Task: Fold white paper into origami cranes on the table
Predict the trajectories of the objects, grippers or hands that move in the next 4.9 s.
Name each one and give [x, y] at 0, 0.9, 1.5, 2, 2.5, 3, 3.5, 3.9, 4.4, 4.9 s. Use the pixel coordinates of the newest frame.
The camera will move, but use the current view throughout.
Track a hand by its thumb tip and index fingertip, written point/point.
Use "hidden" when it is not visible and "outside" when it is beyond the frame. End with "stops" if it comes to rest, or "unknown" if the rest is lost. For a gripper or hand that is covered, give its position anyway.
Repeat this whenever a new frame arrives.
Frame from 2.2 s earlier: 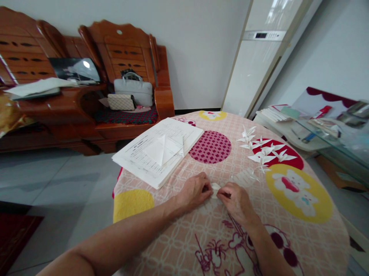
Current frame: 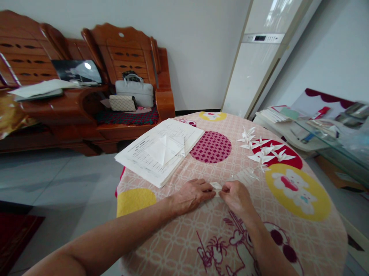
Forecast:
white folded origami paper: [217, 187] [215, 189] [217, 190] [219, 179] [220, 185] [214, 187] stops
left hand: [210, 199]/[216, 196] [201, 193]/[205, 198] [215, 190]/[213, 189] [221, 179]/[214, 181] [221, 183]/[214, 184] [208, 187]/[210, 191] [209, 193]/[207, 197] [208, 197]/[207, 200] [214, 197]/[211, 199] [212, 196]/[211, 198]
right hand: [224, 192]/[223, 197] [223, 192]/[225, 197] [223, 192]/[227, 197] [222, 182]/[220, 186] [223, 184]/[223, 189] [219, 191]/[217, 197] [216, 195]/[212, 197] [218, 194]/[214, 199] [219, 195]/[216, 202] [219, 194]/[217, 201]

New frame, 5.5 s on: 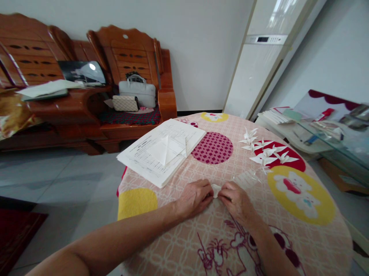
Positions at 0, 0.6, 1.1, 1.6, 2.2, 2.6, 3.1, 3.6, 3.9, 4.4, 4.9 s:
left hand: [212, 198]/[212, 198] [210, 193]/[208, 196] [210, 192]/[208, 194] [209, 192]/[208, 194] [210, 200]/[215, 199] [210, 199]/[216, 199] [209, 201]/[213, 200] [207, 187]/[213, 186] [215, 190]/[215, 188] [217, 183]/[214, 184] [213, 188]/[212, 187]
right hand: [221, 195]/[219, 202] [221, 193]/[220, 200] [221, 192]/[220, 198] [222, 193]/[220, 198] [222, 193]/[220, 197] [226, 194]/[224, 198] [222, 192]/[224, 197] [222, 192]/[224, 197] [222, 192]/[225, 197] [222, 184]/[219, 189] [221, 191]/[222, 197]

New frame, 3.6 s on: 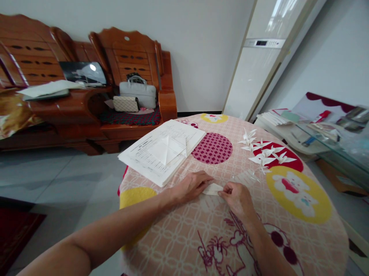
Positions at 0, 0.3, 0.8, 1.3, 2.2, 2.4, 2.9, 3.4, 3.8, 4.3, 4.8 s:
white folded origami paper: [214, 189] [216, 190] [217, 184] [218, 194] stops
left hand: [207, 186]/[213, 185] [215, 189]/[215, 187] [217, 182]/[214, 183] [213, 187]/[212, 186] [211, 200]/[214, 199] [210, 200]/[216, 195] [212, 200]/[216, 200] [213, 199]/[213, 201] [215, 199]/[215, 201] [213, 195]/[213, 198] [212, 194]/[212, 196]
right hand: [222, 192]/[224, 197] [221, 192]/[225, 197] [222, 184]/[219, 188] [221, 191]/[222, 197] [224, 196]/[219, 201] [223, 195]/[220, 198] [222, 198]/[216, 201] [219, 200]/[217, 206] [221, 199]/[218, 205] [223, 197]/[223, 206] [222, 197]/[220, 202]

